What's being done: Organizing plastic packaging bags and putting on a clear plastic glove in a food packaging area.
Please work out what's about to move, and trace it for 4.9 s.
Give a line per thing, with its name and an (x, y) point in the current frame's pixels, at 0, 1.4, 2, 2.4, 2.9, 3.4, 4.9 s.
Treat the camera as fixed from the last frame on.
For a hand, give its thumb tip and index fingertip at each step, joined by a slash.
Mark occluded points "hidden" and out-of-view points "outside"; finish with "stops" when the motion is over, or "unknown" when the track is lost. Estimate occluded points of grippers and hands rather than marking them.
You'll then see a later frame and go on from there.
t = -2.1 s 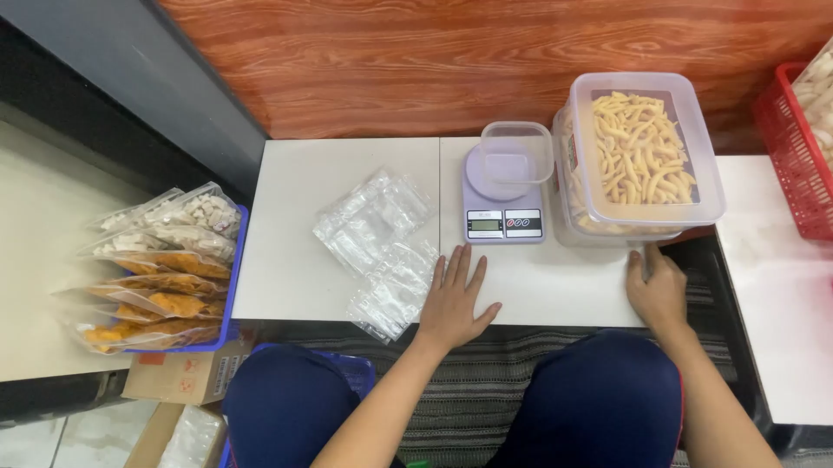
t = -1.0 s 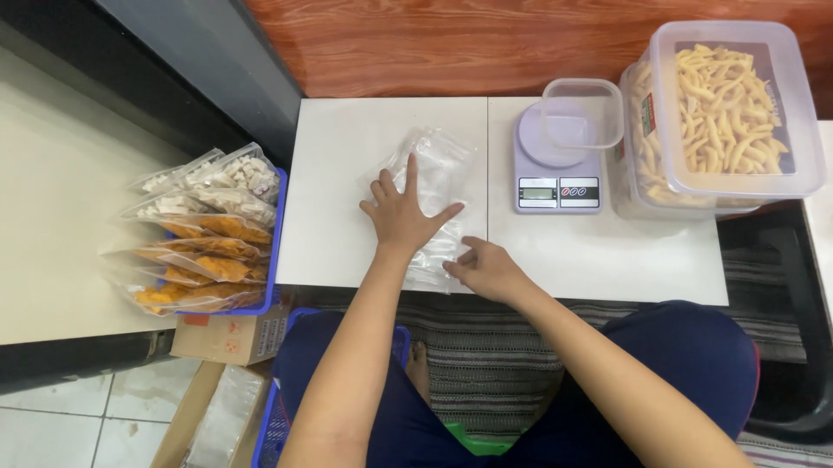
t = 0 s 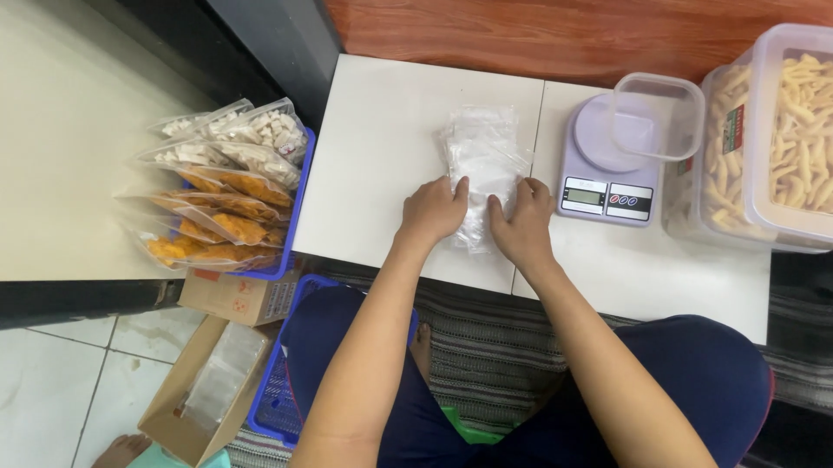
stack of clear plastic bags: (482, 175) (523, 201) (525, 195) (548, 200) (557, 271) (541, 227) (557, 228)
left hand: (470, 182)/(453, 192) (462, 126)/(483, 135) (535, 215)/(507, 127) (568, 234)/(489, 129) (579, 289)/(595, 232) (550, 178)/(568, 201) (581, 226)/(519, 149)
right hand: (493, 200)/(518, 185) (545, 214)/(534, 203) (532, 209)/(526, 230) (566, 194)/(543, 191) (626, 255)/(620, 170) (557, 251)/(608, 220) (517, 259)/(543, 232)

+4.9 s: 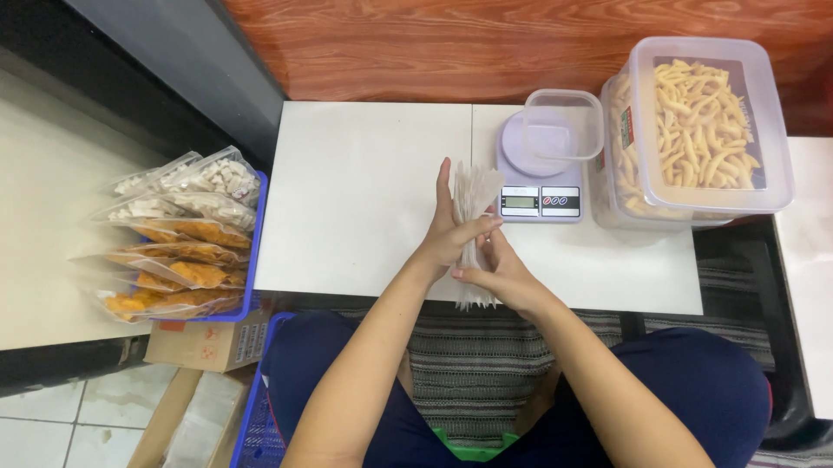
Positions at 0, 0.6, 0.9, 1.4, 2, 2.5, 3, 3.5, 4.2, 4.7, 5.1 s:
stack of clear plastic bags: (475, 231) (446, 230) (432, 215) (430, 215) (369, 200) (322, 188) (306, 207) (295, 208) stops
clear tub of yellow snack sticks: (698, 131) (698, 131) (698, 131) (698, 131) (698, 131) (698, 131) (698, 131) (697, 134) (505, 239) (465, 263) (426, 253)
translucent rectangular tub lid: (711, 124) (711, 124) (711, 124) (711, 124) (711, 124) (711, 124) (711, 124) (710, 126) (503, 242) (465, 261) (427, 249)
left hand: (505, 228)/(448, 168) (461, 199)/(406, 155) (436, 183)/(386, 165) (423, 180)/(391, 170) (385, 192)/(320, 146) (349, 186)/(307, 153) (344, 201)/(282, 142) (486, 219)/(456, 161) (490, 281)/(470, 230) (402, 263)/(417, 245) (356, 252)/(386, 237)
right hand: (452, 265)/(477, 238) (439, 278)/(460, 245) (436, 266)/(450, 234) (447, 248)/(454, 233) (386, 256)/(397, 225) (403, 271)/(406, 251) (640, 186)/(639, 157) (796, 175)/(800, 193) (613, 313)/(622, 309) (521, 246)/(519, 204) (505, 295)/(493, 261)

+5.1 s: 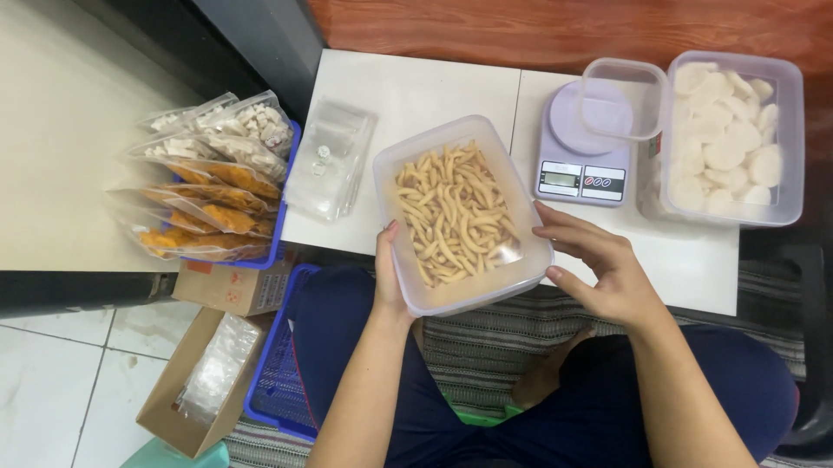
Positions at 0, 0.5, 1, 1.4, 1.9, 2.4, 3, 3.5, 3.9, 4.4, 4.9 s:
clear tub of yellow snack sticks: (461, 218) (457, 205) (471, 189) (473, 188) (474, 187) (463, 190) (463, 187) (487, 197) (485, 191) (476, 188) (467, 189)
translucent rectangular tub lid: (463, 214) (460, 204) (477, 187) (480, 185) (482, 184) (469, 187) (470, 183) (490, 196) (488, 190) (482, 185) (474, 186)
left hand: (394, 209)/(422, 198) (423, 212)/(379, 194) (435, 223)/(419, 213) (435, 221)/(413, 203) (435, 223)/(409, 208) (410, 235)/(399, 212) (408, 231)/(397, 207) (416, 234)/(411, 213) (411, 224)/(419, 209) (449, 224)/(402, 201) (421, 228)/(398, 209)
right hand: (545, 269)/(536, 233) (461, 298)/(464, 282) (456, 281)/(470, 262) (458, 278)/(471, 261) (460, 276)/(473, 259) (437, 286)/(453, 275) (442, 271)/(452, 270) (460, 268)/(468, 265) (471, 253)/(461, 253) (451, 282)/(470, 273) (455, 282)/(477, 276)

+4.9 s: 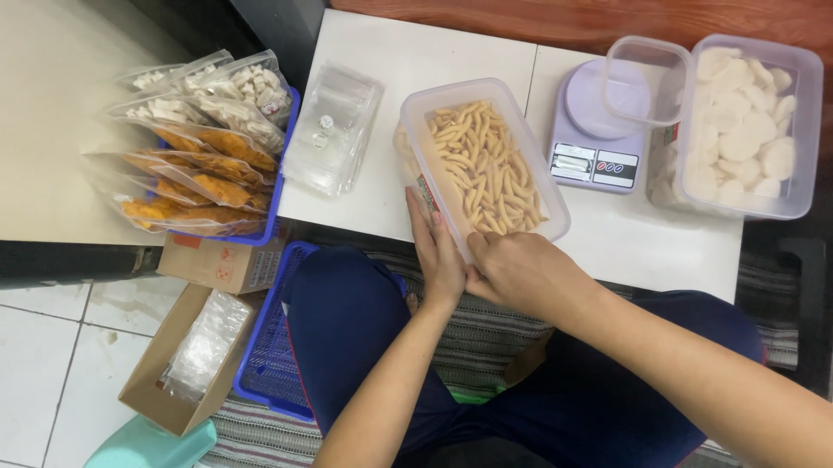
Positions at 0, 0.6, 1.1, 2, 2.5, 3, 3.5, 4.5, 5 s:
clear tub of yellow snack sticks: (479, 172) (480, 197) (555, 304) (584, 344) (556, 412) (551, 419) (553, 409) (568, 382) (588, 334)
translucent rectangular tub lid: (485, 169) (487, 197) (587, 315) (611, 354) (580, 417) (575, 424) (576, 414) (579, 386) (594, 335)
left hand: (434, 211)/(407, 190) (454, 263)/(401, 187) (522, 377)/(490, 282) (578, 383)/(506, 273) (524, 313)/(539, 308) (524, 323)/(535, 320) (533, 369)/(528, 302) (510, 330)/(509, 240) (546, 252)/(534, 205)
right hand: (467, 268)/(489, 263) (547, 289)/(509, 288) (618, 191)/(585, 201) (594, 214)/(587, 233) (537, 291)/(539, 314) (532, 312)/(539, 327) (543, 281)/(534, 307) (544, 254)/(556, 258) (560, 191)/(586, 205)

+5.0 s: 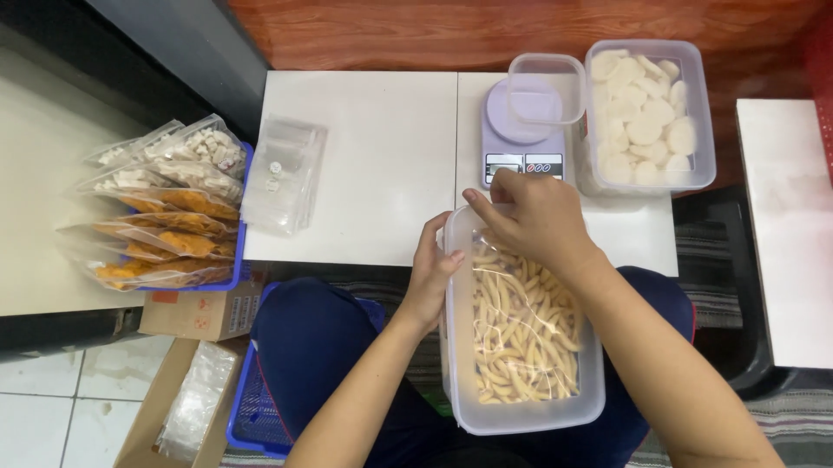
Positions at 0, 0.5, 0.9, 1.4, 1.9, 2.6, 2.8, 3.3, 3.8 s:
clear tub of yellow snack sticks: (521, 319) (521, 166) (662, 137) (701, 127) (686, 105) (687, 94) (680, 100) (712, 90) (679, 79)
translucent rectangular tub lid: (526, 319) (522, 161) (667, 134) (710, 121) (694, 100) (696, 86) (721, 58) outside outside
left hand: (465, 250)/(459, 211) (420, 190)/(370, 156) (567, 200)/(510, 173) (716, 229)/(602, 182) (674, 198)/(595, 139) (668, 169)/(603, 109) (638, 143)/(598, 110) (661, 164)/(622, 98) (613, 196)/(572, 123)
right hand: (471, 195)/(502, 204) (650, 188)/(657, 144) (765, 159)/(719, 134) (812, 74)/(778, 74) (746, 65)/(761, 37) (659, 172)/(662, 163) (705, 124)/(711, 114) outside outside

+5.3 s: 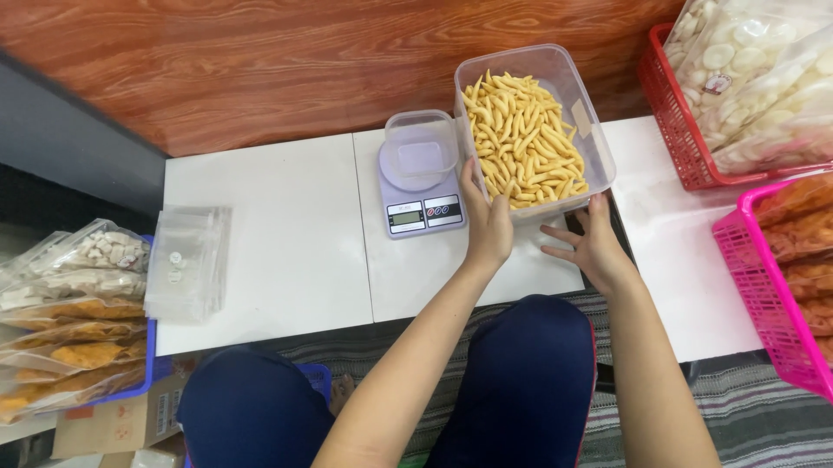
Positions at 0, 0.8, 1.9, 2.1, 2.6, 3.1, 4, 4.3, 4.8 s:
left hand: (502, 201)/(469, 156) (522, 184)/(473, 169) (562, 224)/(477, 163) (556, 224)/(475, 164) (550, 208)/(462, 168) (545, 211)/(461, 167) (542, 204)/(468, 160) (542, 202)/(470, 157) (548, 210)/(469, 166)
right hand: (601, 180)/(588, 182) (606, 169)/(586, 171) (612, 171)/(589, 153) (611, 172)/(588, 155) (605, 174)/(585, 162) (610, 174)/(594, 146) (603, 175)/(591, 150) (600, 173)/(589, 146) (609, 176)/(591, 153)

